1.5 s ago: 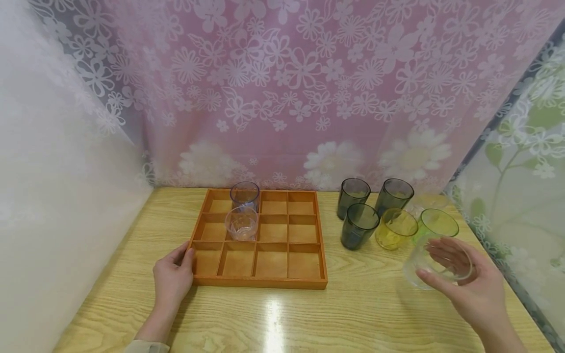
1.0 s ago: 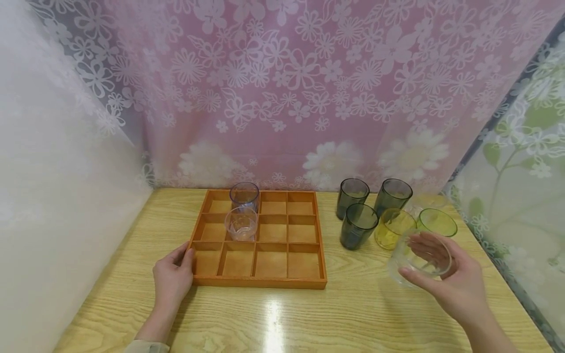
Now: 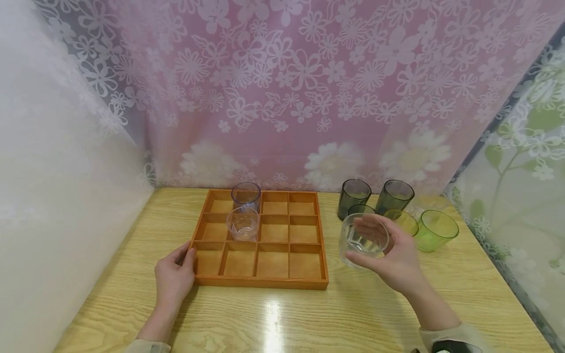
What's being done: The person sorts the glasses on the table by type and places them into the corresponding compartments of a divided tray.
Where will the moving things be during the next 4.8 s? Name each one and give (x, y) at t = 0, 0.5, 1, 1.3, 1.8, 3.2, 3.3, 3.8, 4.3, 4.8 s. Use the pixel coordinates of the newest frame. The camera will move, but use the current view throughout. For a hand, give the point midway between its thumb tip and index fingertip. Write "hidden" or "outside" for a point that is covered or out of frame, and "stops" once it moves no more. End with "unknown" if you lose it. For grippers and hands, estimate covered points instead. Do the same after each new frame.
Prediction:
clear glass: (364, 239) (337, 233) (314, 227) (304, 221) (288, 216) (276, 223) stops
right hand: (360, 236) (335, 229) (313, 222) (302, 217) (286, 209) (276, 219) (277, 219) (282, 216) (301, 215) (340, 211)

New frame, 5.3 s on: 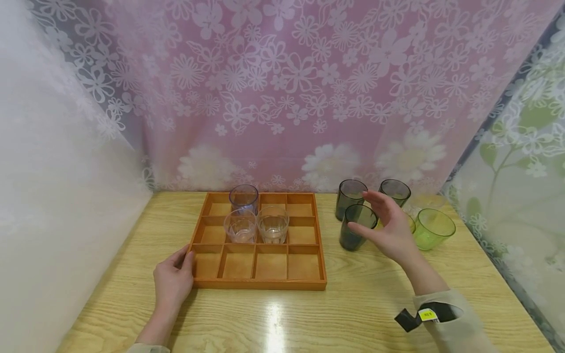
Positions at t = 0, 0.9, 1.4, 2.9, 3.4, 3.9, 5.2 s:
dark gray glass: (358, 227) (358, 227) (358, 226) (340, 225) (313, 229) (284, 234) (238, 247)
right hand: (363, 209) (362, 217) (357, 221) (337, 220) (310, 225) (279, 229) (234, 245)

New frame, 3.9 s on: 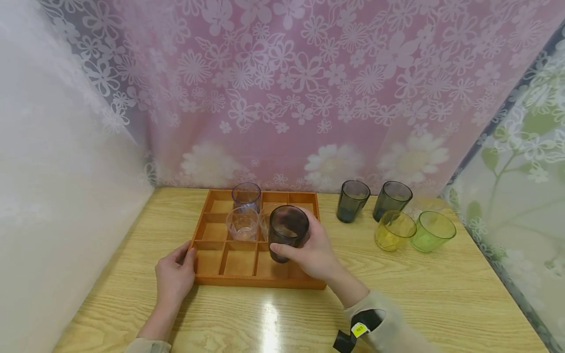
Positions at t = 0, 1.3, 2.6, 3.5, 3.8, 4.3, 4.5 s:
dark gray glass: (288, 232) (240, 245) (237, 250) stops
right hand: (283, 228) (238, 242) (247, 246) (308, 231) (329, 227) (360, 222) (369, 221)

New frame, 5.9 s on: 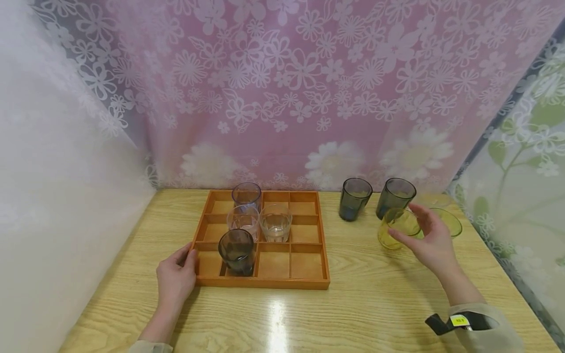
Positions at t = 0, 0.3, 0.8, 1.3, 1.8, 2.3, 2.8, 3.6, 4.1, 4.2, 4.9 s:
yellow glass: (398, 228) (398, 228) (394, 229) (394, 229) (387, 225) (363, 212) (337, 199) (305, 186) (290, 182) (288, 182) (279, 185)
right hand: (406, 216) (403, 218) (396, 223) (395, 223) (388, 217) (365, 208) (340, 197) (307, 183) (293, 178) (290, 178) (281, 181)

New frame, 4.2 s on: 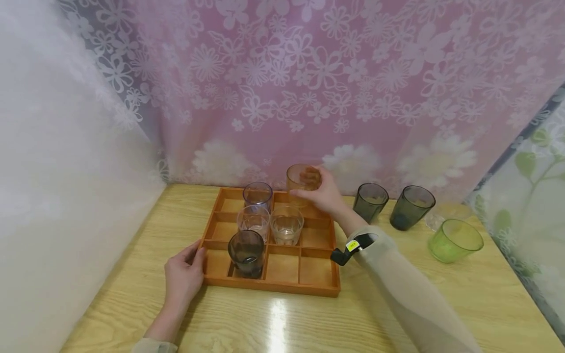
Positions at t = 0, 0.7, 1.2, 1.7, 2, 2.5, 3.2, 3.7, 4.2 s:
yellow glass: (303, 185) (293, 188) (288, 192) (289, 194) (288, 197) stops
right hand: (304, 180) (294, 182) (290, 188) (291, 188) (293, 192) (294, 196) (315, 198) (345, 207) (382, 214)

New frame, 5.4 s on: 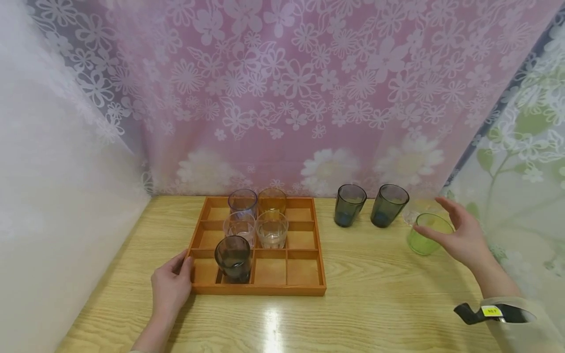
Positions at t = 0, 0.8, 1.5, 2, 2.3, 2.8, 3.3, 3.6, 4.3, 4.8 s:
light green glass: (429, 233) (429, 234) (429, 235) (425, 233) (416, 230) (391, 228) (369, 224) (357, 223) (327, 213) (312, 200)
right hand: (432, 211) (440, 223) (434, 228) (429, 226) (417, 224) (390, 224) (369, 221) (357, 219) (328, 208) (313, 196)

